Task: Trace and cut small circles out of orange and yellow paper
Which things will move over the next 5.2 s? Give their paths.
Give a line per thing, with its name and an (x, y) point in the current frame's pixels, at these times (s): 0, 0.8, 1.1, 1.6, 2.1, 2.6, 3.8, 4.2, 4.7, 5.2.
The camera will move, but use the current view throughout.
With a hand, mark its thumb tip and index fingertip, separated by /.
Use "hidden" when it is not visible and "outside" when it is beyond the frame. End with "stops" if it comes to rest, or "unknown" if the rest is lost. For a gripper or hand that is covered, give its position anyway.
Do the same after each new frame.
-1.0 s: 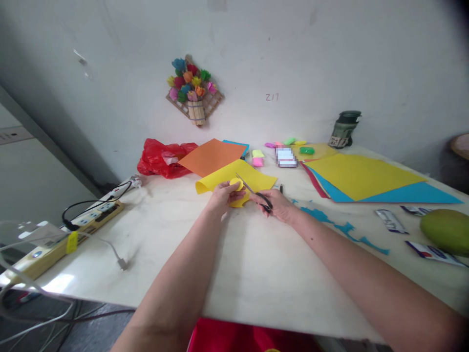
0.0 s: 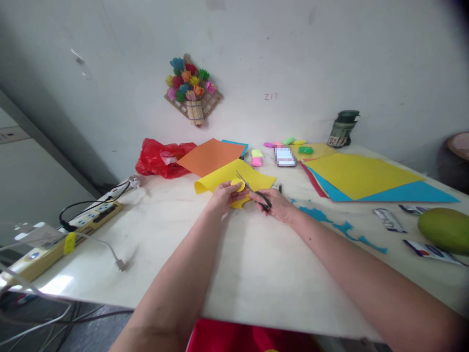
black-handled scissors: (254, 192) (254, 192) (253, 192) (254, 191) (254, 191) (253, 193) (253, 193) (253, 192) (257, 187) (270, 177)
small yellow paper circle: (238, 185) (237, 184) (236, 184) (238, 185) (237, 184) (237, 185) (237, 185) (237, 185) (240, 182) (254, 184)
left hand: (242, 185)/(243, 185) (241, 184)/(241, 185) (240, 183)/(240, 185) (241, 185)/(243, 186) (241, 184)/(242, 185) (239, 184)/(241, 185) (240, 185)/(241, 186) (240, 185)/(241, 186) (239, 182)/(239, 184) (252, 186)/(255, 187)
right hand: (251, 195)/(256, 202) (250, 196)/(254, 202) (250, 196)/(254, 203) (250, 195)/(254, 202) (250, 196)/(254, 203) (249, 197)/(254, 203) (250, 196)/(255, 203) (249, 197)/(256, 204) (252, 191)/(257, 197) (258, 185)/(263, 177)

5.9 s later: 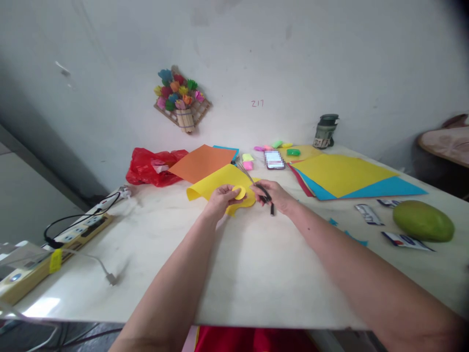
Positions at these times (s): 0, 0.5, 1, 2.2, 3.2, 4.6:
black-handled scissors: (254, 182) (254, 192) (253, 195) (252, 196) (251, 197) hidden
left hand: (241, 191)/(239, 193) (244, 193)/(240, 195) (241, 192)/(237, 194) (239, 192)/(237, 195) (239, 192)/(236, 194) (232, 186)/(230, 190)
right hand: (251, 189)/(254, 192) (254, 196)/(257, 202) (254, 203)/(256, 205) (251, 203)/(252, 203) (250, 203)/(253, 205) unknown

